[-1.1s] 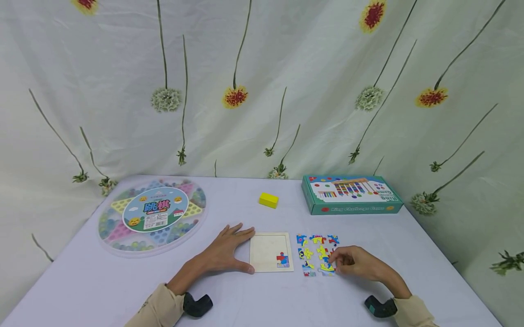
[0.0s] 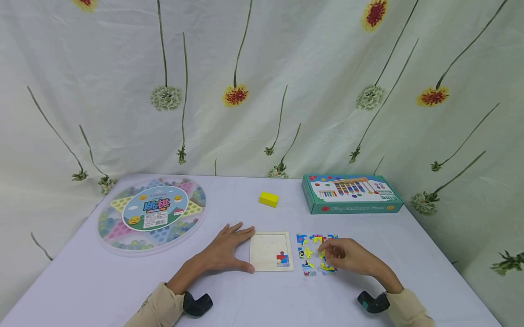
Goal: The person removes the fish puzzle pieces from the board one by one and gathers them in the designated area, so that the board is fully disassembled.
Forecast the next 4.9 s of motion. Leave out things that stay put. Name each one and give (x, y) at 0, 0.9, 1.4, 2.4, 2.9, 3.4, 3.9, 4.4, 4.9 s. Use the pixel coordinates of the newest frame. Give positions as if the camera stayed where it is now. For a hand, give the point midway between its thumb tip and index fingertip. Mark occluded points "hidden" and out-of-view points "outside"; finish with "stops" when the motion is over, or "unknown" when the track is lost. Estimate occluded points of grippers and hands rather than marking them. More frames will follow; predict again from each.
red and blue corner puzzle piece: (282, 260) (282, 259) (283, 259) (283, 259) (283, 259) (284, 256) (293, 250) (319, 251) (337, 257)
right hand: (312, 257) (271, 258) (271, 260) (272, 261) (272, 261) (273, 255) (283, 250) (308, 251) (327, 256)

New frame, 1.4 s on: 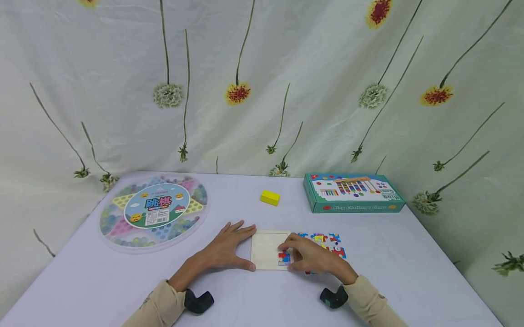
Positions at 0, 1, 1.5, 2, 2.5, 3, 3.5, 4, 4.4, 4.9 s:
red and blue corner puzzle piece: (284, 258) (284, 257) (285, 258) (285, 254) (294, 249) (320, 250) (338, 256) (346, 265) (346, 268) (345, 269)
right hand: (272, 259) (273, 259) (274, 260) (275, 253) (285, 249) (310, 250) (329, 255) (337, 262) (335, 267) (335, 267)

